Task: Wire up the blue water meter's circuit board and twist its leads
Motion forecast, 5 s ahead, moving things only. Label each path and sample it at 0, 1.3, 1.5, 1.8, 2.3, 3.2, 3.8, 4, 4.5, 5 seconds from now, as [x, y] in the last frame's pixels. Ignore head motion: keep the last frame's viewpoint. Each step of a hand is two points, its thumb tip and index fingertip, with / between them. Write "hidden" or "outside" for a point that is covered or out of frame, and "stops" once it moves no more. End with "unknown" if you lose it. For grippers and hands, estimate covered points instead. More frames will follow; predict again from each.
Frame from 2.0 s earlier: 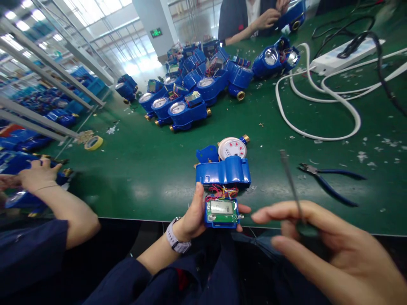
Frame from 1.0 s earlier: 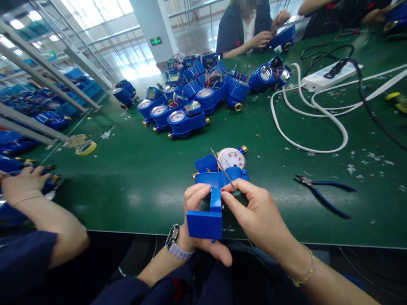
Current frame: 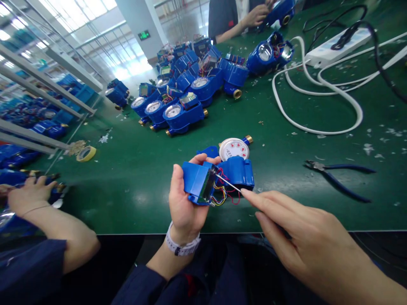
dark green-handled screwdriver: [238, 190] [234, 185] [232, 184] [234, 185] [233, 186] [239, 188] [239, 187] [237, 185] [233, 186] [230, 188]
left hand: [175, 160]/[204, 157] [186, 169]/[194, 156] [187, 170]/[195, 155] [186, 170]/[194, 156] [186, 170]/[194, 156] [204, 195]/[199, 153] [192, 173]/[193, 152] [184, 170]/[194, 152] stops
right hand: [265, 212]/[241, 192] [275, 214]/[239, 189] [272, 214]/[237, 187] [278, 216]/[240, 190] [268, 218]/[237, 191] [278, 218]/[246, 192] [278, 214]/[245, 196] [279, 212]/[245, 196] [276, 213]/[246, 203] unknown

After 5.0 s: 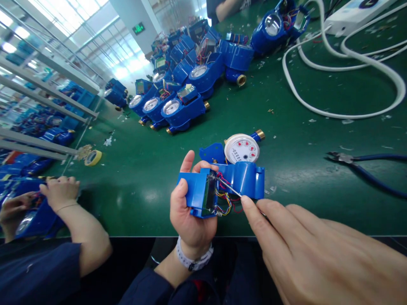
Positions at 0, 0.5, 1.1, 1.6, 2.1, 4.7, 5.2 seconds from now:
LCD circuit board in blue holder: [199, 193] [199, 194] [200, 195] [199, 200] [201, 201] [208, 200] [207, 199]
dark green-handled screwdriver: [238, 193] [235, 194] [232, 196] [227, 193] hidden [221, 187] [220, 185]
left hand: [181, 175]/[193, 154] [177, 178]/[201, 161] [177, 178]/[200, 172] [182, 186]/[200, 180] [185, 188]/[201, 183] [191, 190]/[207, 184] [194, 191]/[208, 186]

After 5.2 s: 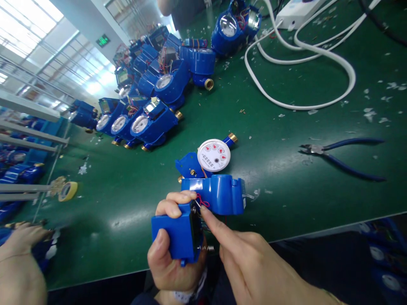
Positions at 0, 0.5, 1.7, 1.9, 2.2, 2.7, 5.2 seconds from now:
blue water meter body with white dial: [213, 190] [213, 190] [217, 190] [218, 194] [217, 199] [214, 195] [227, 197]
LCD circuit board in blue holder: [178, 235] [177, 234] [183, 251] [186, 264] [180, 276] [182, 265] [202, 239]
left hand: [161, 230]/[179, 217] [158, 230]/[176, 216] [161, 238]/[181, 228] [163, 254]/[185, 241] [158, 262]/[182, 251] [159, 242]/[178, 243] [174, 210]/[190, 210]
right hand: [216, 251]/[197, 206] [218, 235]/[192, 207] [225, 217]/[217, 219] [216, 215]/[219, 223] [213, 222]/[225, 237] [215, 225]/[230, 237] unknown

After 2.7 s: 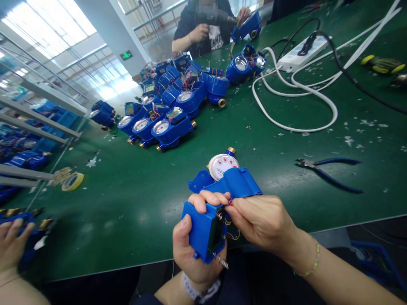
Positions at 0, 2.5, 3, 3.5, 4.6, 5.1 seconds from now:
blue water meter body with white dial: [229, 184] [238, 188] [238, 188] [238, 188] [238, 188] [232, 196]
LCD circuit board in blue holder: [205, 230] [217, 218] [214, 215] [215, 216] [228, 239] [225, 243]
dark green-handled screwdriver: hidden hidden hidden [278, 253] [264, 238] [264, 243]
left hand: [185, 214]/[202, 214] [194, 194]/[209, 193] [193, 191]/[205, 188] [195, 192]/[207, 186] [209, 234]/[204, 217] [225, 243]/[221, 227]

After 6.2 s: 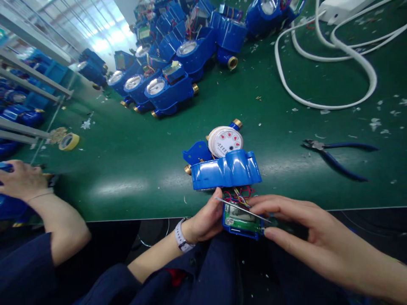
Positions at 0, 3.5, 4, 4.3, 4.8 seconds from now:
blue water meter body with white dial: [226, 170] [226, 170] [226, 170] [226, 170] [219, 157]
LCD circuit board in blue holder: [241, 219] hidden [247, 205] [247, 205] [237, 195]
dark green-handled screwdriver: [264, 220] hidden hidden hidden [313, 153]

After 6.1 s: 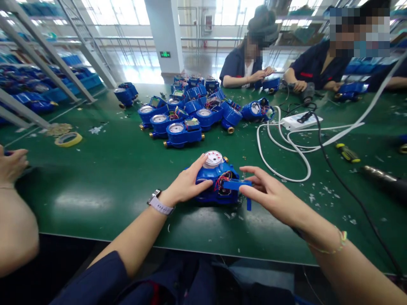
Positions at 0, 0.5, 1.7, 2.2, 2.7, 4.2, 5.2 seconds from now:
LCD circuit board in blue holder: [238, 187] [225, 165] [227, 197] [227, 198] [228, 198] [237, 191] [233, 192]
left hand: [212, 182]/[208, 155] [207, 172]/[202, 153] [207, 174]/[206, 163] [207, 173]/[207, 165] [207, 174]/[208, 168] [210, 179]/[212, 172] [198, 162]/[203, 157]
right hand: [239, 185]/[237, 171] [227, 169]/[225, 152] [232, 211]/[231, 199] [230, 211]/[231, 199] [231, 211]/[231, 201] [243, 203]/[241, 196] [231, 201]/[232, 167]

